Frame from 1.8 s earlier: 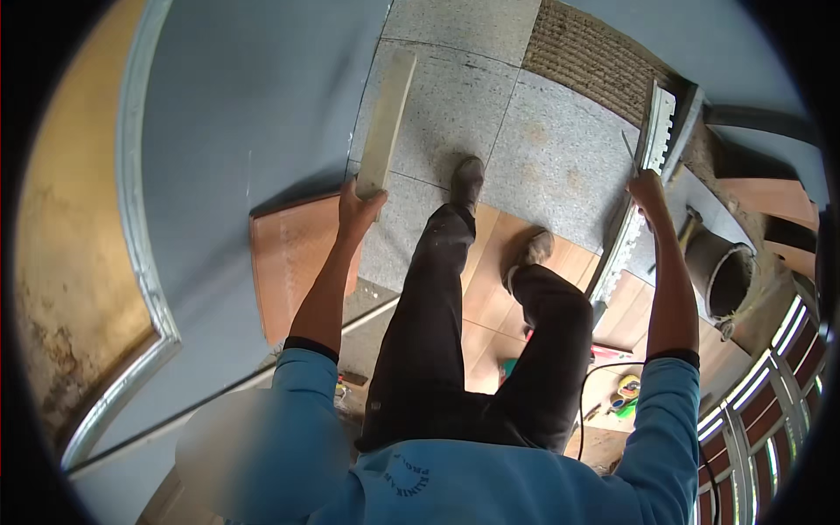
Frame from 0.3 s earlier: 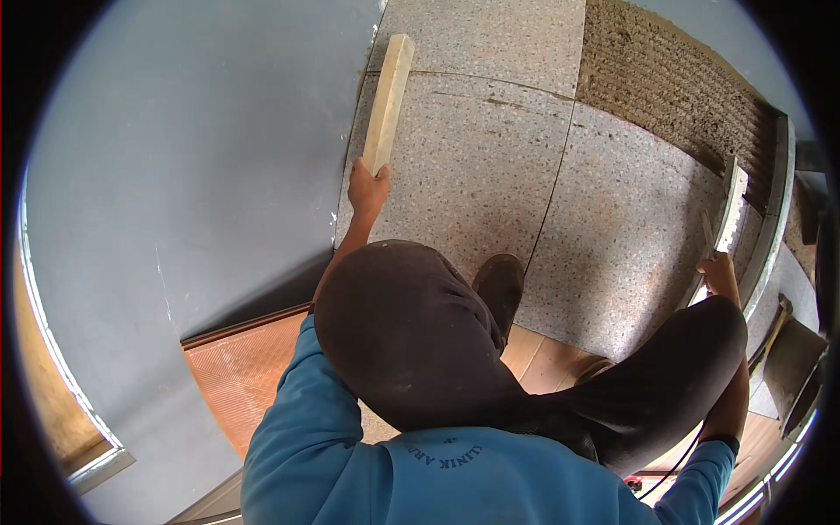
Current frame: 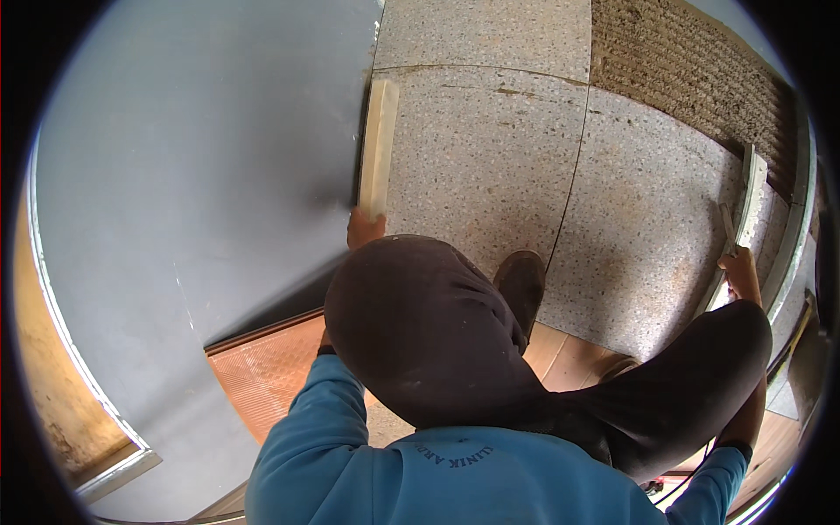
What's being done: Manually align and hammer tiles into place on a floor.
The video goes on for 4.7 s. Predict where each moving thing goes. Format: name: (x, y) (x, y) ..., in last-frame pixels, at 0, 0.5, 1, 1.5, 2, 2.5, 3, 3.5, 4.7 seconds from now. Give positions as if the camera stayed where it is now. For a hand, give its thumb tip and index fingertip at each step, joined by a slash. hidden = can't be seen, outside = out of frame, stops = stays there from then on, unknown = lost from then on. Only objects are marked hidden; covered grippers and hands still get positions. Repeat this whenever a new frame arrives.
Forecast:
wooden beating block: (377, 155) (369, 104) (449, 161) (543, 122) (544, 124) (449, 59) (403, 49) (389, 70) (381, 43)
left hand: (382, 211)/(361, 208) (380, 161)/(356, 158) (443, 232)/(422, 227) (514, 193)/(493, 179) (514, 192)/(493, 176) (442, 119)/(417, 114) (403, 107)/(378, 108) (390, 132)/(364, 130) (384, 102)/(356, 102)
right hand: (724, 258)/(727, 258) (723, 260)/(727, 261) (722, 260)/(725, 263) (720, 258)/(724, 261) (719, 260)/(723, 263) (718, 260)/(722, 265) (718, 271)/(720, 277) stops

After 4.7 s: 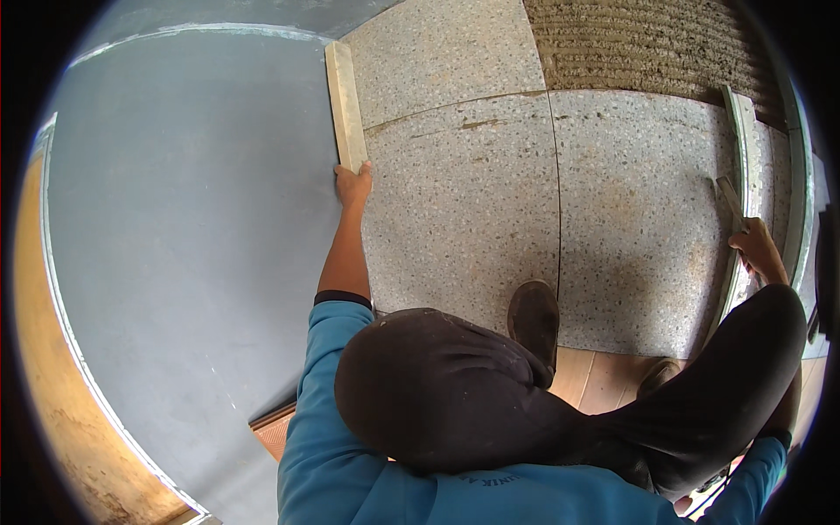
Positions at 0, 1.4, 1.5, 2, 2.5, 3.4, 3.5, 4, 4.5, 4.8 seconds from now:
wooden beating block: (345, 109) (638, 216) (644, 218) (803, 206) hidden (812, 342) stops
long notched metal straightedge: (744, 210) (741, 228) (741, 228) (741, 228) (734, 236) (745, 206) (749, 187) (764, 155) (459, 98) (398, 198)
putty knife with orange and black handle: (735, 214) (761, 259) (767, 262) (816, 223) (798, 352) (772, 278) (776, 268) hidden (760, 322) (387, 284)
left hand: (368, 163)/(343, 170) (588, 229)/(585, 201) (588, 229)/(587, 201) (723, 132)/(753, 109) (741, 266)/(713, 250) (736, 230)/(722, 241) (740, 206)/(729, 220) (755, 62)/(704, 43) unknown
right hand: (737, 237)/(741, 239) (751, 286)/(756, 285) (748, 292)/(755, 283) (783, 217)/(794, 177) (797, 349)/(796, 350) (771, 308)/(770, 289) (768, 291)/(769, 272) (802, 210)/(792, 190) (511, 92)/(539, 46) (472, 189)/(457, 137)

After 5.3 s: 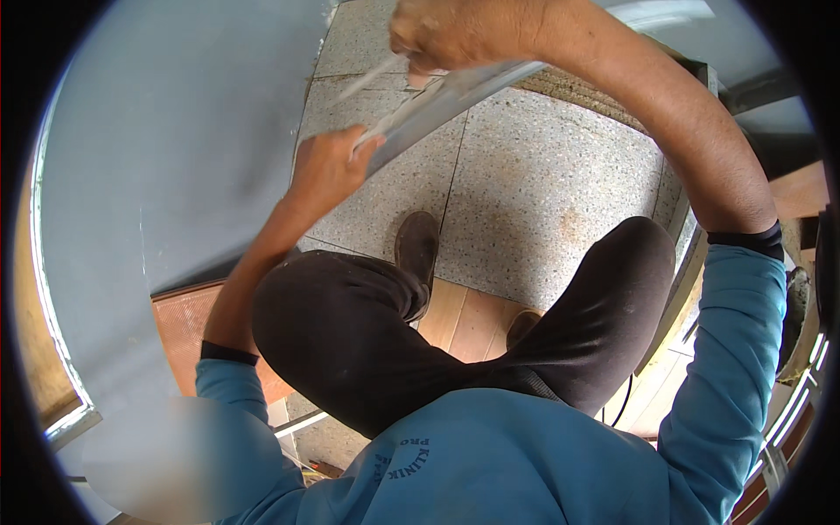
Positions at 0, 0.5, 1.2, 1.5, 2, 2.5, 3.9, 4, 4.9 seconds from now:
long notched metal straightedge: (427, 108) (421, 106) (414, 139) (420, 139) (437, 122) (486, 71) (205, 46) (238, 103) (337, 146)
putty knife with orange and black handle: (394, 63) (558, 125) (625, 169) (619, 170) (621, 200) stops
left hand: (380, 140)/(364, 138) (370, 217)/(363, 220) (388, 223)/(382, 225) (405, 193)/(389, 183) (403, 184)/(405, 175) (430, 85)/(444, 63) (224, 93)/(230, 94) (251, 141)/(252, 142) (336, 177)/(328, 180)
right hand: (426, 56)/(432, 41) (607, 30)/(612, 41) (617, 172)/(620, 176) (619, 179)/(626, 176) (580, 139)/(588, 99) (628, 93)/(582, 37) (406, 90)/(421, 37) (427, 106)/(436, 59) (487, 145)/(490, 114)

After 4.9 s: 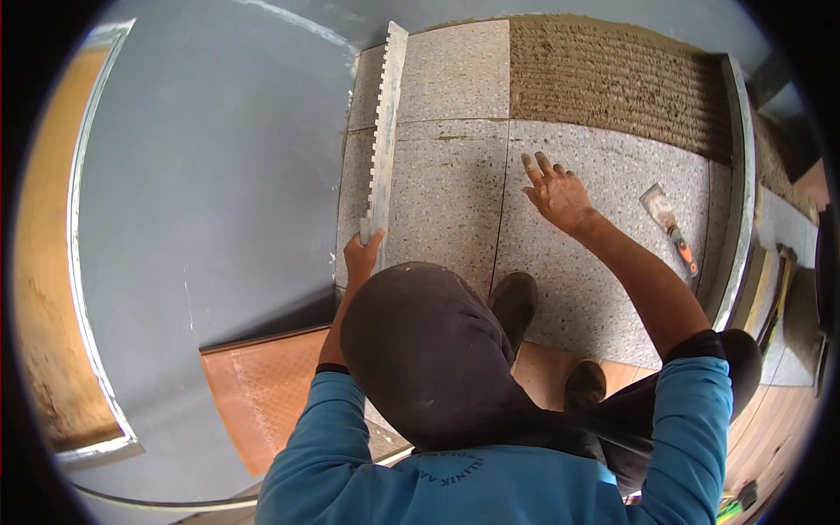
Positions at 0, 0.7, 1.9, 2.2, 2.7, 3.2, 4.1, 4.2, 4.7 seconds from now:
putty knife with orange and black handle: (671, 227) (671, 227) (671, 227) (673, 233) (698, 246) (698, 254) (699, 250) (699, 250) (696, 257)
left hand: (382, 231)/(374, 234) (391, 227)/(381, 226) (389, 224)/(385, 220) (389, 228)/(383, 224) (382, 229)/(374, 232) (384, 226)/(380, 228) (385, 214)/(378, 213) stops
right hand: (530, 188)/(529, 154) (540, 190)/(539, 165) (621, 152)/(634, 152) (674, 252)/(683, 234) (693, 260)/(701, 249) (692, 267)/(702, 256) stops

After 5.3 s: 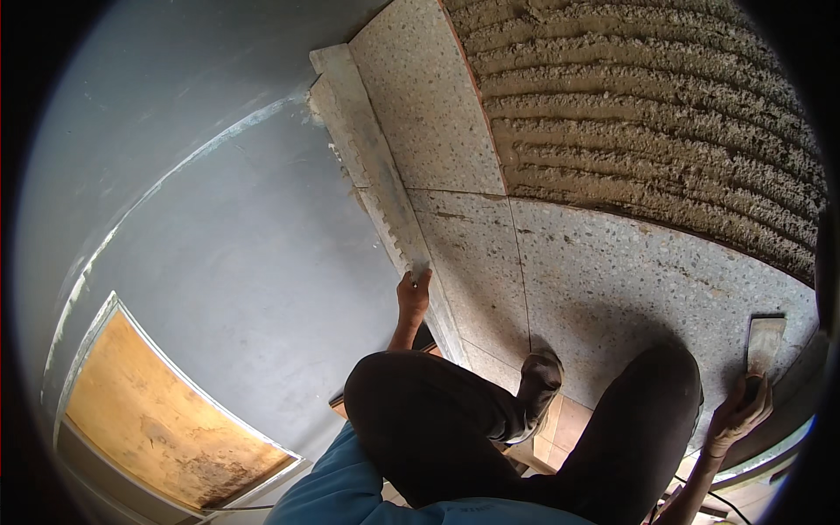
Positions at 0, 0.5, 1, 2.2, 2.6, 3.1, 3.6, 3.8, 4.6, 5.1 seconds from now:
left hand: (429, 270)/(423, 273) (424, 268)/(421, 270) (423, 265)/(416, 263) (433, 269)/(424, 268) (425, 266)/(417, 264) (421, 254)/(415, 253) (418, 254)/(415, 250) (417, 255)/(414, 253) (418, 253)/(414, 250) (417, 248)/(414, 246)
right hand: (749, 382)/(767, 377) (750, 381)/(768, 375) (753, 377)/(771, 373) (753, 375)/(769, 372) (754, 374)/(769, 371) (760, 367)/(772, 368) (758, 369)/(769, 372) (761, 372)/(772, 375) (757, 375)/(769, 375) (758, 371)/(791, 375)

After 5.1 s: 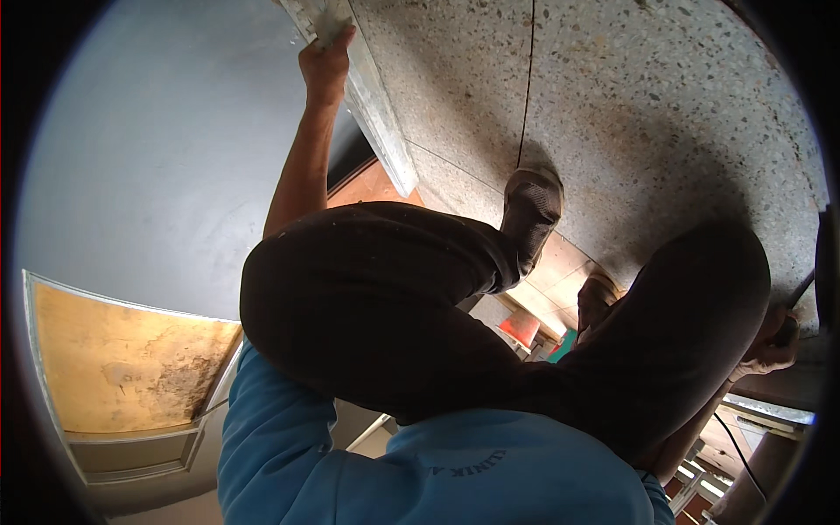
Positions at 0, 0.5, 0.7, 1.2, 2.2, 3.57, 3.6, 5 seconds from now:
long notched metal straightedge: (328, 24) (327, 5) outside outside outside outside outside (348, 55)
putty knife with orange and black handle: (793, 312) (788, 308) (784, 304) (782, 298) (790, 302) (791, 291) (791, 292) (800, 284)
left hand: (351, 28)/(347, 29) (355, 25)/(341, 24) (353, 17)/(340, 17) (351, 14)/(342, 14) (331, 12)/(325, 14) (337, 3)/(330, 6) (337, 2)/(328, 4) (375, 78)/(368, 81)
right hand: (779, 306)/(802, 338) (776, 308)/(787, 317) (773, 305)/(787, 314) (772, 300)/(788, 311) (777, 302)/(792, 313) (780, 295)/(794, 306) (780, 295)/(794, 305) (788, 286)/(801, 296)

